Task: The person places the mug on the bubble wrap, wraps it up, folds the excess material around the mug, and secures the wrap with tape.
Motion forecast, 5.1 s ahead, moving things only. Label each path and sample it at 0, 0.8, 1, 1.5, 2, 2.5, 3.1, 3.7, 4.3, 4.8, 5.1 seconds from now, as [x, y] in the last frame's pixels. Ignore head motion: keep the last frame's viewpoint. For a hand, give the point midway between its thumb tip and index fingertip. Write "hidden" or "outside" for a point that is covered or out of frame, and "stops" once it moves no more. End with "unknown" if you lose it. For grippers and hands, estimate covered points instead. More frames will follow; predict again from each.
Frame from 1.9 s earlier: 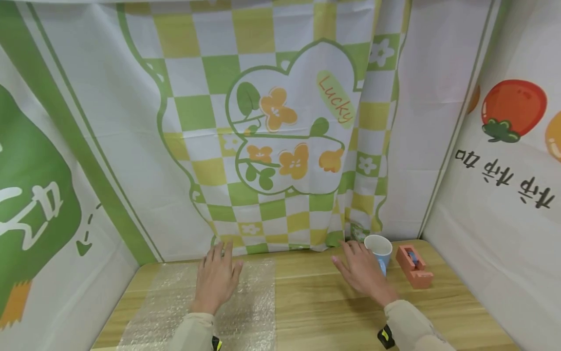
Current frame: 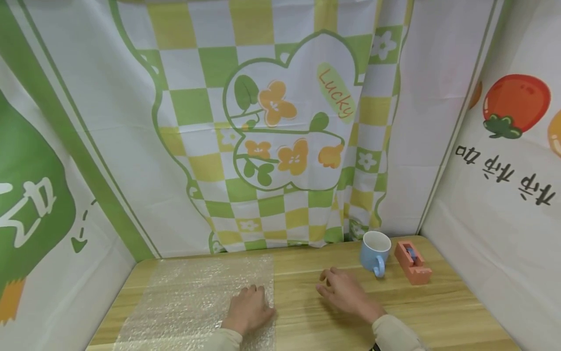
clear bubble wrap sheet: [202, 303] [202, 303] [202, 303] [202, 305] [218, 304] [234, 303] [243, 304] [242, 305] [245, 305] [248, 304] [261, 303]
left hand: [261, 301] [262, 305] [261, 305] [265, 307] [281, 310] [296, 308] [302, 308] [268, 301] [244, 306] [232, 307] [228, 305]
right hand: [310, 280] [303, 293] [303, 294] [310, 292] [321, 292] [332, 290] [338, 289] [313, 292] [301, 295] [303, 294] [314, 291]

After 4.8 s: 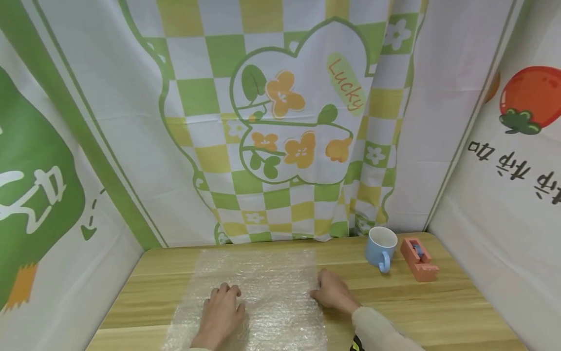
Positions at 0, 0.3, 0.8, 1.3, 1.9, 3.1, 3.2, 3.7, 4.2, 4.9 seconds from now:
clear bubble wrap sheet: [252, 295] [265, 294] [285, 294] [295, 293] [296, 292] [291, 291] [291, 291] [293, 290] [300, 290] [302, 290]
left hand: [236, 297] [233, 295] [232, 297] [234, 297] [241, 304] [260, 314] [260, 314] [264, 314] [273, 316] [265, 318]
right hand: [307, 287] [318, 284] [337, 281] [344, 279] [346, 277] [366, 271] [370, 270] [375, 260] stops

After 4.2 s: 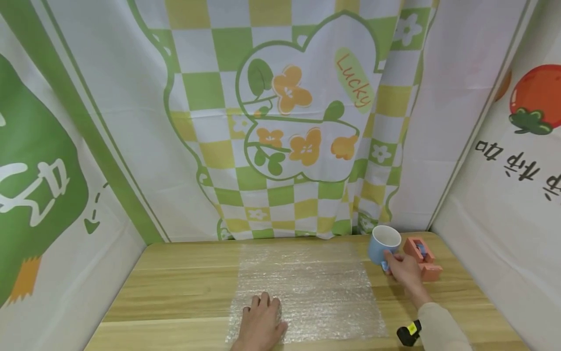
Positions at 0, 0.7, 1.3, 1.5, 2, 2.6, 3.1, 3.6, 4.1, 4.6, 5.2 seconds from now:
clear bubble wrap sheet: [303, 288] [305, 288] [309, 288] [313, 288] [311, 295] stops
light blue mug: [384, 245] [384, 245] [382, 237] [367, 239] [326, 258] [312, 266] [309, 268] [309, 267] [310, 268] [308, 273] [308, 273]
right hand: [376, 255] [375, 256] [374, 249] [361, 252] [323, 271] [305, 278] [300, 281] [300, 283] [304, 288] [350, 318] [353, 318]

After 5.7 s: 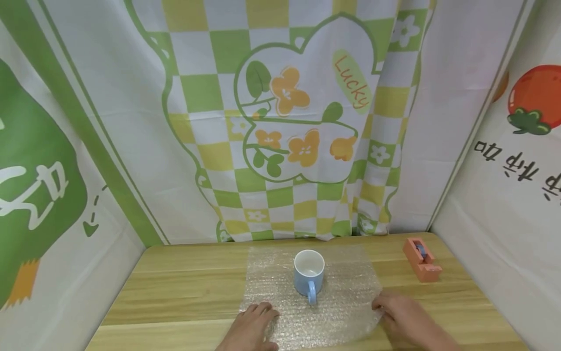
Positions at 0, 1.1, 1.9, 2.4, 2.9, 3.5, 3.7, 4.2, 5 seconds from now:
clear bubble wrap sheet: [310, 301] [289, 295] [288, 295] [288, 295] [288, 295] [287, 295] [287, 295] [288, 292] [296, 295]
left hand: [271, 327] [239, 336] [239, 332] [240, 324] [238, 323] [241, 304] [242, 292] [250, 268] [274, 266]
right hand: [367, 307] [297, 244] [290, 248] [289, 245] [286, 253] [284, 258] stops

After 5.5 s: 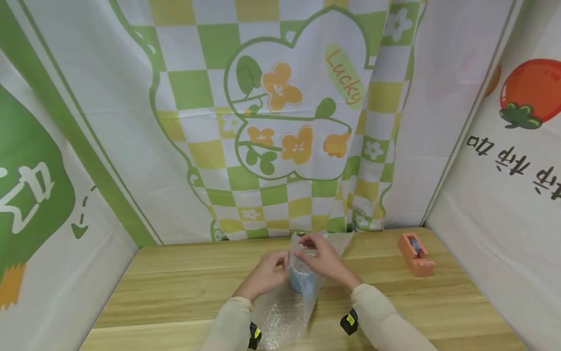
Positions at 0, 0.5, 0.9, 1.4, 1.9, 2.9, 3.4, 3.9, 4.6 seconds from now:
clear bubble wrap sheet: [296, 292] [299, 293] [302, 291] [306, 286] [311, 281] [313, 281] [312, 285] stops
light blue mug: [302, 274] [302, 274] [302, 274] [307, 269] [309, 266] [313, 265] [312, 273] stops
left hand: [277, 269] [283, 274] [288, 269] [298, 252] [301, 254] [304, 262] [304, 267] stops
right hand: [289, 246] [308, 255] [312, 266] [311, 268] [311, 269] [321, 273] [320, 281] stops

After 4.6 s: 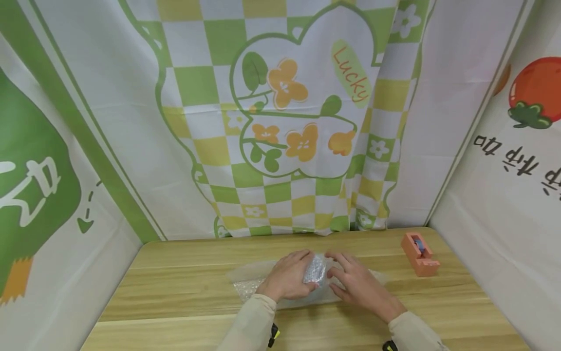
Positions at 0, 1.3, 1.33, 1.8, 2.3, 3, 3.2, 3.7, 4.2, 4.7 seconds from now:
right hand: [320, 279] [318, 273] [318, 273] [317, 273] [317, 274] [316, 275] [316, 275] [320, 267] [324, 266] [326, 266]

